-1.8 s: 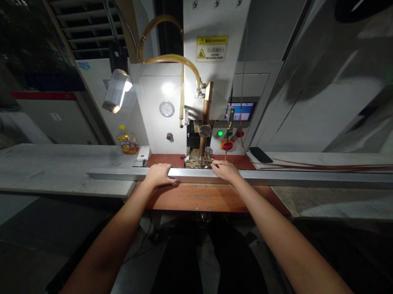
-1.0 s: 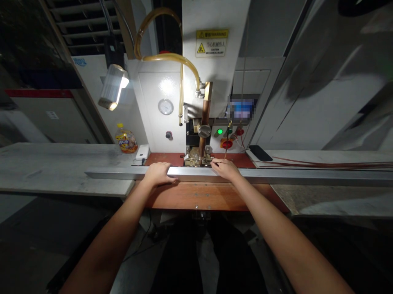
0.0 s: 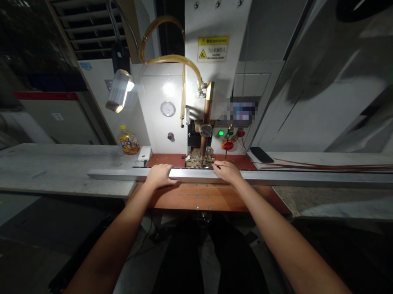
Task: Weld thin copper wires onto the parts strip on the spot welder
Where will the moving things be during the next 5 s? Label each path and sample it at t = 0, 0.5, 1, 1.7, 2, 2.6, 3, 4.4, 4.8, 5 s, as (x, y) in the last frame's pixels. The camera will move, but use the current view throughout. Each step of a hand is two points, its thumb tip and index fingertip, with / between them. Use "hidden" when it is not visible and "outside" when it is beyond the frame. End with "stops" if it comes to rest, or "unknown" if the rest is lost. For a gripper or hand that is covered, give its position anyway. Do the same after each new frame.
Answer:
left hand: (178, 182)/(172, 170) (178, 182)/(172, 171) (178, 183)/(173, 171) (178, 184)/(173, 171) (179, 184)/(174, 171) (180, 184)/(175, 170) (181, 184)/(176, 171) (186, 184)/(181, 171) stops
right hand: (214, 165)/(213, 168) (215, 166)/(214, 169) (215, 167)/(215, 171) (217, 167)/(216, 170) (217, 167)/(217, 170) (219, 167)/(221, 171) (221, 167)/(221, 171) (225, 167)/(225, 171) stops

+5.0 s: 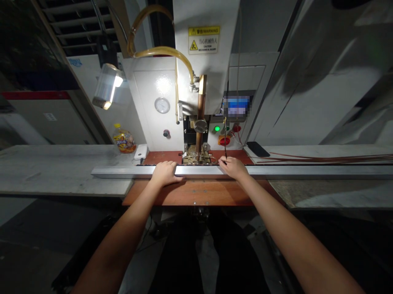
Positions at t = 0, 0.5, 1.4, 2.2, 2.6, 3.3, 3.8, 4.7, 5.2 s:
left hand: (183, 179)/(176, 169) (184, 179)/(176, 170) (184, 177)/(175, 168) (184, 177)/(175, 168) (184, 177)/(176, 168) (176, 174)/(171, 158) (177, 178)/(169, 168) stops
right hand: (220, 161)/(220, 164) (220, 161)/(219, 164) (219, 158)/(219, 162) (209, 159)/(208, 162) stops

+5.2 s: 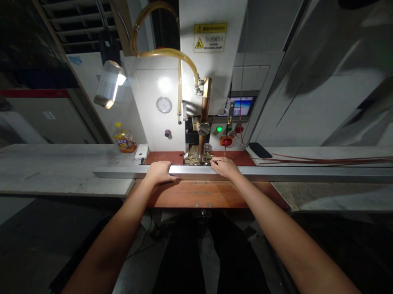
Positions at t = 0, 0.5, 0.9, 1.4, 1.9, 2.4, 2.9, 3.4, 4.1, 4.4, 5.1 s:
right hand: (212, 161)/(210, 164) (212, 161)/(211, 164) (212, 162)/(211, 165) (212, 162)/(212, 165) (213, 163)/(213, 166) (213, 164)/(213, 167) (213, 164)/(213, 167) (214, 164)/(214, 167) (216, 164)/(216, 167) (217, 164)/(218, 167) (220, 164)/(221, 169)

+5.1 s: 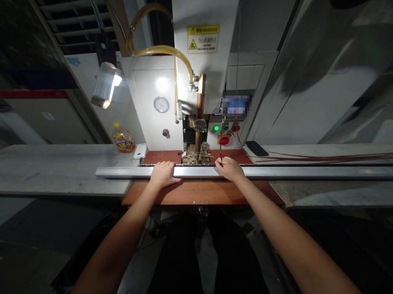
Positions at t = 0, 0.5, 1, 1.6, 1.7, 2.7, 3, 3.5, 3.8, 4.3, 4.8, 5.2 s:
thin copper wire: (221, 141) (222, 141) (222, 141) (223, 141) (223, 141) (223, 140) (223, 141) (224, 140) (225, 140) (230, 139) stops

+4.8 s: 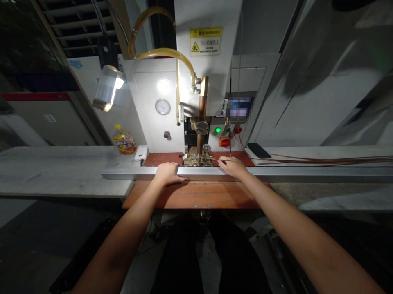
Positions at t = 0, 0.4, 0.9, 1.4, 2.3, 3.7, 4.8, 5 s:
left hand: (187, 180)/(177, 171) (187, 180)/(177, 171) (187, 180)/(177, 171) (187, 180)/(177, 171) (179, 180)/(173, 165) (180, 179)/(169, 171) stops
right hand: (219, 161)/(218, 164) (220, 159)/(218, 163) (211, 160)/(210, 163) (209, 162)/(208, 165) (210, 162)/(209, 165) (210, 162)/(209, 164) (210, 163)/(210, 166) (211, 164)/(211, 167)

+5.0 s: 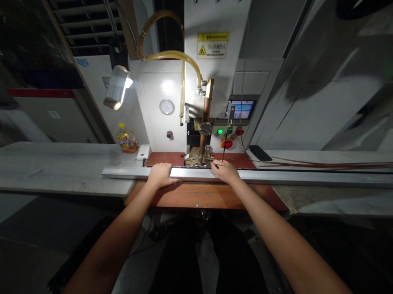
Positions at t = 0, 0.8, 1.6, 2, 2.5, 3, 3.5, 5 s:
left hand: (181, 181)/(172, 170) (181, 181)/(172, 171) (181, 181)/(172, 171) (182, 181)/(173, 171) (183, 181)/(175, 171) (184, 181)/(176, 170) (186, 181)/(177, 171) (189, 182)/(180, 172)
right hand: (213, 164)/(212, 167) (213, 166)/(213, 169) (214, 166)/(214, 170) (215, 166)/(215, 170) (217, 166)/(217, 170) (218, 166)/(218, 170) (219, 166)/(220, 171) (222, 166)/(223, 171)

